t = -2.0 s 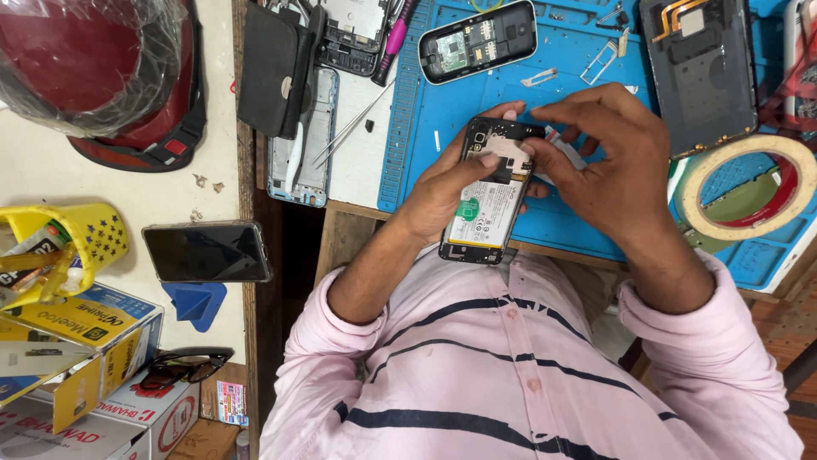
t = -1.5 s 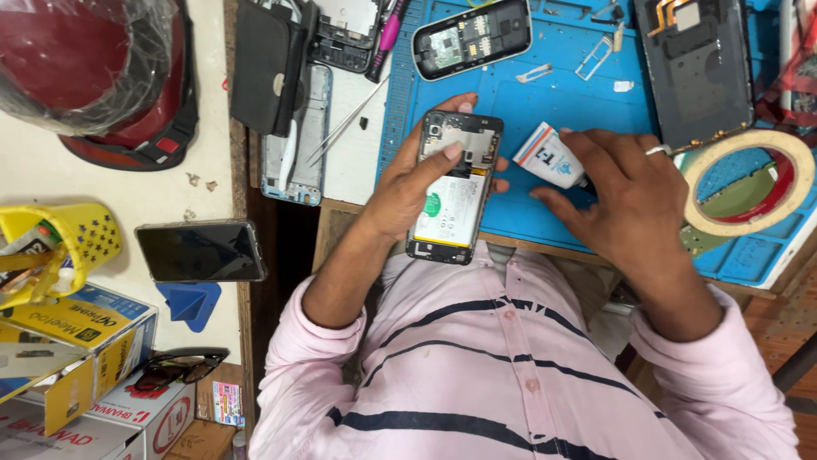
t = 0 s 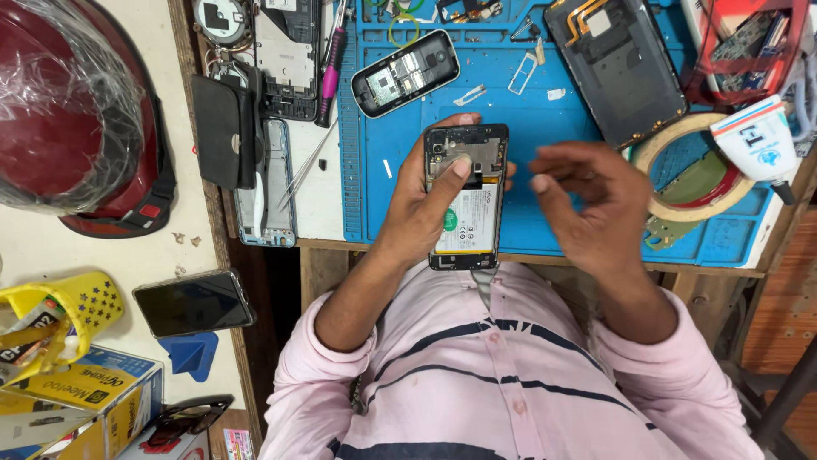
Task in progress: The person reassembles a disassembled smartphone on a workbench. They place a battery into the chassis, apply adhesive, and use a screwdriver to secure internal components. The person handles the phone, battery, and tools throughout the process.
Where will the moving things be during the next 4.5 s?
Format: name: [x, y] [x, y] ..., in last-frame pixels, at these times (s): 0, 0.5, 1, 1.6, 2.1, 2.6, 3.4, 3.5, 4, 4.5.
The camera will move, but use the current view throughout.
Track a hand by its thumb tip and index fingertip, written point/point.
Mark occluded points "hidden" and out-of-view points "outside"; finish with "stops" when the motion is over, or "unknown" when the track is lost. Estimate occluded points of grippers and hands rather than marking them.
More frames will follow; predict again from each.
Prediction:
opened smartphone with exposed battery: [466, 197] [400, 176] [390, 209] [475, 189] [470, 178] [477, 179] [466, 181] stops
steel scalpel blade: [557, 169] [557, 169] [557, 169] [559, 187] [569, 181] [589, 172] [578, 180] stops
left hand: [465, 162]/[475, 119] [403, 146]/[404, 84] [417, 191]/[432, 153] [510, 183]/[529, 143] [512, 180]/[516, 122] [513, 179]/[510, 124] [383, 186]/[389, 155] [381, 185]/[390, 158] [377, 179]/[385, 161] [374, 169]/[378, 156]
right hand: [535, 178]/[544, 151] [554, 167]/[561, 129] [576, 192]/[556, 178] [575, 193]/[577, 186] [573, 184]/[578, 173] [595, 176]/[603, 160] [603, 173]/[608, 156] [605, 175]/[610, 156] [604, 175]/[616, 160] [613, 180]/[625, 160]

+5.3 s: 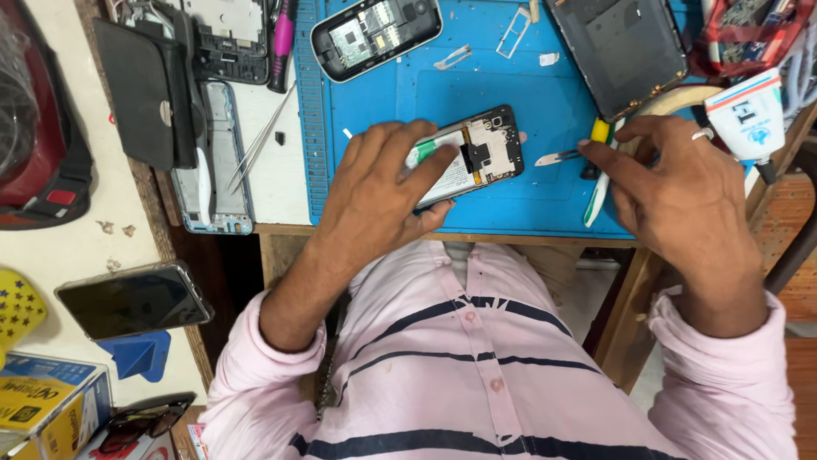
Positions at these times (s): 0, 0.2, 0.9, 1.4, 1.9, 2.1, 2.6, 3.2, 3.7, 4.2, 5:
yellow and black screwdriver: [599, 135] [595, 137] [737, 128] [715, 106] [714, 49] [700, 71] [690, 72] [601, 25] [653, 54] [636, 115] [621, 141]
left hand: [444, 209]/[451, 147] [443, 209]/[465, 148] [460, 190]/[478, 147] [462, 198]/[510, 143] [483, 190]/[507, 140] [520, 137]/[526, 91] [472, 113]/[480, 108] [362, 87]/[357, 73] [528, 119]/[523, 100] [522, 122]/[514, 114] [518, 133]/[516, 121]
right hand: [617, 175]/[590, 149] [612, 174]/[582, 152] [768, 159]/[763, 111] [675, 106]/outside [673, 56]/outside [662, 74]/outside [655, 68]/[804, 49] [580, 34]/outside [625, 66]/[753, 21] [605, 110]/[771, 105] [584, 135]/[729, 129]

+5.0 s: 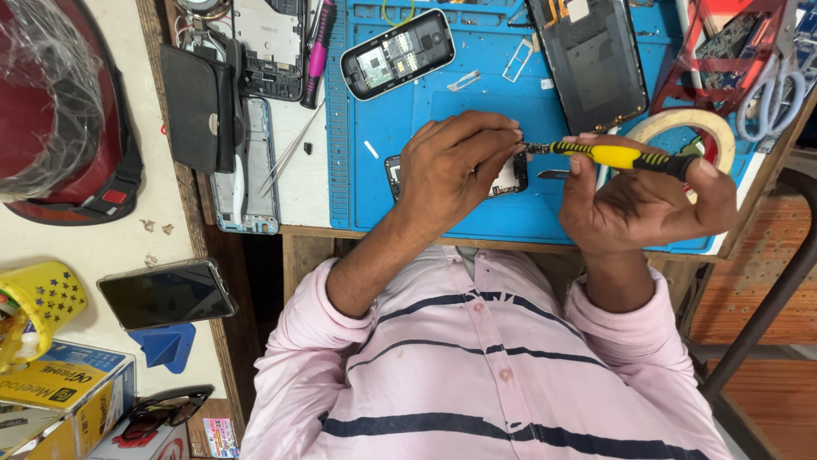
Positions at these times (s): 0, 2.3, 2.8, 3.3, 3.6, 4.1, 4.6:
yellow and black screwdriver: [613, 156] [622, 178] [616, 167] [623, 189] [581, 184] [550, 146] [526, 138]
right hand: [580, 150]/[703, 146] [601, 178]/[687, 172] [593, 170]/[673, 161] [588, 198]/[669, 201] [559, 181]/[643, 180] [525, 152]/[569, 139] [506, 145]/[566, 131]

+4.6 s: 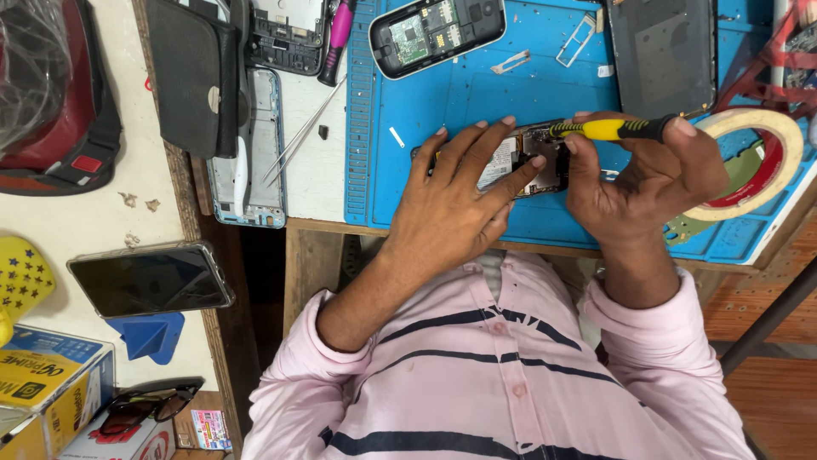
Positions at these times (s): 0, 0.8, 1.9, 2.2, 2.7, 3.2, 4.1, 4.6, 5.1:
yellow and black screwdriver: [603, 129] [648, 136] [609, 210] [625, 195] [611, 144] [596, 146] hidden hidden hidden
left hand: [505, 207]/[541, 158] [517, 214]/[514, 180] [509, 204]/[507, 200] [516, 211]/[518, 176] [525, 208]/[524, 163] [526, 209]/[524, 164] [500, 207]/[498, 164] [497, 207]/[497, 166] [504, 213]/[512, 170]
right hand: [572, 134]/[662, 124] [640, 147]/[733, 110] [592, 203]/[698, 202] [607, 183]/[722, 181] [590, 145]/[683, 136] [568, 150]/[657, 149] [513, 168]/[585, 141] [518, 162]/[574, 134] [531, 162]/[538, 158]

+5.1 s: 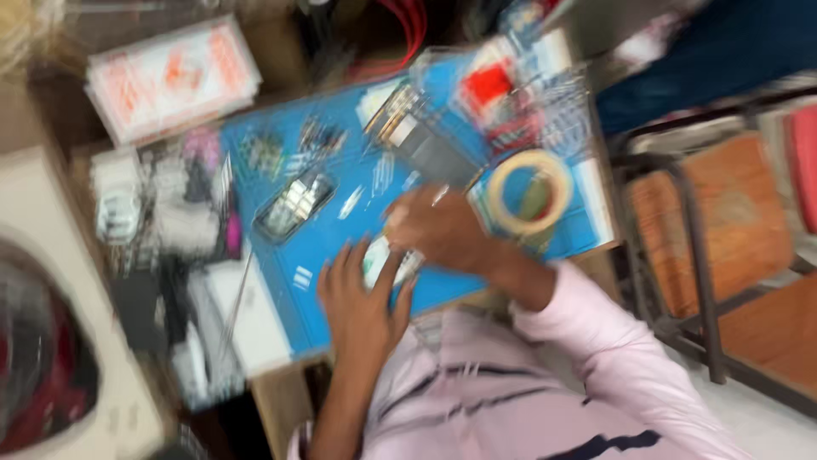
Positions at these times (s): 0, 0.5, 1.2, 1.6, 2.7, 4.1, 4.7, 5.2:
yellow and black screwdriver: hidden [385, 223] [382, 227] [390, 225] [396, 222] [466, 176] [496, 186] [491, 188]
left hand: [411, 284]/[397, 252] [412, 281]/[396, 247] [409, 282]/[393, 248] [409, 283]/[393, 248] [412, 280]/[391, 246] [406, 262]/[390, 244] [393, 256]/[383, 255] [391, 252]/[375, 254]
right hand: [395, 240]/[387, 236] [392, 242]/[398, 204] [391, 230]/[402, 208] [385, 240]/[409, 204] [395, 234]/[414, 209] [456, 191]/[512, 141] [485, 199]/[547, 162] [483, 202]/[546, 162]

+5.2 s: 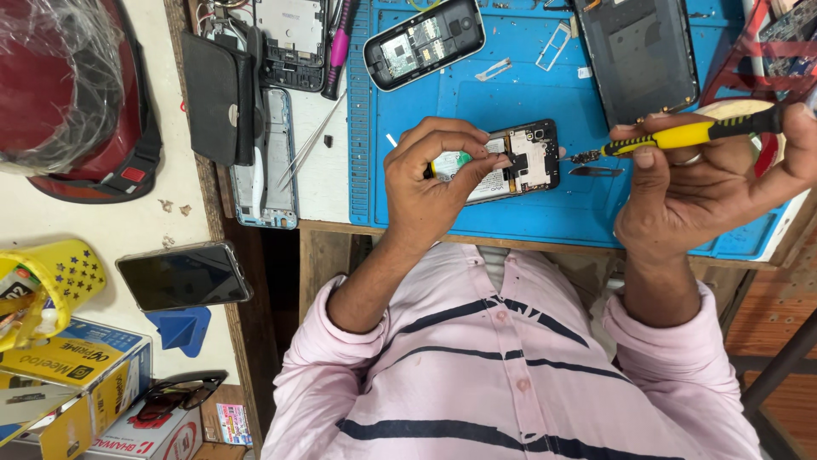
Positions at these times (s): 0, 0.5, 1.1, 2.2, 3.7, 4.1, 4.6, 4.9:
yellow and black screwdriver: [674, 137] [702, 149] [630, 208] [596, 226] [620, 154] [617, 155] [611, 160] [622, 155]
left hand: [503, 162]/[484, 155] [497, 167]/[490, 156] [526, 202]/[517, 189] [520, 197]/[519, 183] [525, 201]/[532, 153] [528, 201]/[534, 153] [525, 202]/[530, 156] [524, 202]/[528, 157]
right hand: [647, 150]/[791, 136] [670, 151]/outside [598, 205]/[729, 220] [568, 218]/[659, 241] [599, 151]/[683, 163] [598, 150]/[683, 164] [590, 156]/[677, 166] [601, 150]/[699, 159]

